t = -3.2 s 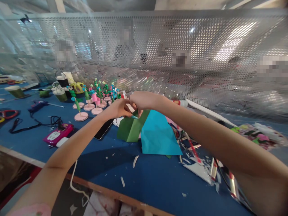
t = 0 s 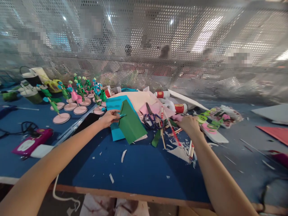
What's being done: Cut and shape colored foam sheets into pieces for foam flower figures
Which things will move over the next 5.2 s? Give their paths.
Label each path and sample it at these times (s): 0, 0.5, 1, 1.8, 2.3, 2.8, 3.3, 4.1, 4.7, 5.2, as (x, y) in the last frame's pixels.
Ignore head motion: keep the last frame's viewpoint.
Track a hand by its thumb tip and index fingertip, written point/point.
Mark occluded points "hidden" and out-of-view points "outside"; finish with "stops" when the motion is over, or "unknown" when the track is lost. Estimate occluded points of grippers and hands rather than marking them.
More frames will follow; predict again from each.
green foam sheet: (131, 123) (132, 123) (131, 124) (132, 122) (132, 124) (132, 125) (131, 125) (130, 124) (131, 125) (126, 120)
pink hot glue gun: hidden (200, 105) (183, 103) (153, 101) (140, 110) (140, 110) (139, 110) (162, 109) (139, 112) (159, 118)
left hand: (122, 117)/(120, 112) (122, 116)/(120, 112) (122, 116)/(121, 112) (121, 116)/(122, 109) (122, 116)/(122, 109) (122, 117)/(122, 111) (122, 116)/(122, 111) (122, 116)/(121, 111) (122, 117)/(121, 111) (119, 112)/(119, 106)

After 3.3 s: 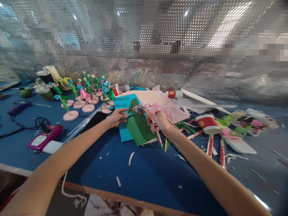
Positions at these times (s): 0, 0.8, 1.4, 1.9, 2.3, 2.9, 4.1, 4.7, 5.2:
green foam sheet: (140, 125) (138, 125) (139, 126) (135, 120) (130, 132) (126, 141) (125, 136) (125, 133) (124, 136)
pink hot glue gun: (151, 112) (177, 112) (152, 113) (171, 120) (170, 124) stops
left hand: (130, 116)/(130, 111) (130, 116)/(129, 110) (130, 117)/(129, 110) (127, 111)/(127, 106) (128, 119)/(131, 112) (129, 129)/(134, 121) (131, 124)/(134, 123) (131, 120)/(136, 120) (130, 123)/(134, 121)
right hand: (144, 111)/(150, 121) (167, 111)/(168, 117) (145, 111)/(148, 120) (170, 124)/(176, 120) (147, 104)/(144, 103) (135, 122)/(136, 124) (135, 123)/(143, 125) (138, 121)/(139, 123) (141, 120)/(137, 122)

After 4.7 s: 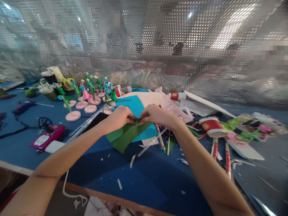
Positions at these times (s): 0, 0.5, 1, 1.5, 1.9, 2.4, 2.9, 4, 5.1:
green foam sheet: (126, 134) (126, 137) (125, 137) (123, 136) (127, 131) (132, 130) (135, 133) (139, 135) (145, 124)
left hand: (133, 122)/(138, 121) (132, 124)/(137, 123) (131, 124)/(135, 121) (130, 119)/(133, 119) (131, 113)/(134, 113) (132, 116)/(135, 112) (134, 115)/(135, 114) (135, 119)/(136, 115) (135, 118)/(132, 113)
right hand: (140, 123)/(141, 125) (144, 122)/(139, 124) (141, 124)/(140, 124) (141, 125)/(147, 126) (143, 104)/(153, 113) (142, 100)/(157, 107) (143, 101)/(157, 107) (144, 97)/(154, 106) (173, 134)/(175, 125)

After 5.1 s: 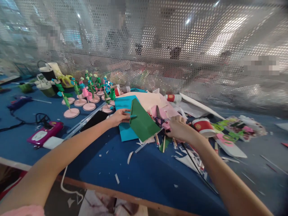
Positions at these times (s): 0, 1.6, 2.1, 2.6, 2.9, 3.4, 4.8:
green foam sheet: (143, 122) (140, 127) (139, 126) (139, 126) (139, 126) (139, 127) (136, 126)
pink hot glue gun: (168, 125) (152, 120) (151, 122) (149, 118) (150, 118) (150, 119) hidden
left hand: (133, 117)/(131, 112) (135, 121)/(132, 110) (134, 122)/(129, 108) (133, 122)/(131, 109) (133, 122)/(131, 109) (133, 121)/(130, 109) (125, 105)/(128, 100)
right hand: (169, 133)/(171, 124) (152, 117)/(149, 120) (148, 119)/(146, 124) (146, 120)/(146, 124) (146, 120)/(147, 125) (146, 122)/(147, 127) unknown

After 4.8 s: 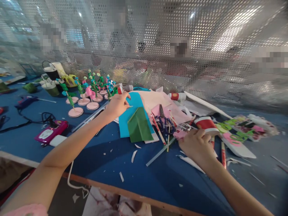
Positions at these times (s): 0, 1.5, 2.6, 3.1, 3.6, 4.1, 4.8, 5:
green foam sheet: (140, 125) (131, 120) (131, 116) (131, 115) (130, 114) (131, 113) (131, 114) (130, 122)
left hand: (129, 104)/(131, 99) (134, 105)/(136, 104) (133, 101)/(135, 99) (133, 98)/(132, 101) (130, 100)/(132, 98) (133, 98)/(131, 100) (133, 101)/(135, 100) (136, 107)/(138, 104)

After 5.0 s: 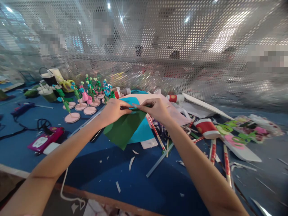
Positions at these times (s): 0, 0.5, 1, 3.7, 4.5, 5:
green foam sheet: (125, 128) (128, 136) (129, 131) (126, 84) (139, 94) (142, 97)
dark blue-handled scissors: (158, 127) (158, 127) (158, 127) (145, 131) (140, 130) (138, 129)
left hand: (132, 111)/(134, 108) (131, 117)/(135, 116) (131, 122)/(133, 116) (114, 89)/(108, 82) (122, 97)/(118, 89) (123, 97)/(120, 89)
right hand: (135, 105)/(140, 111) (131, 108)/(142, 115) (131, 112)/(139, 114) (154, 133)/(142, 132) unknown

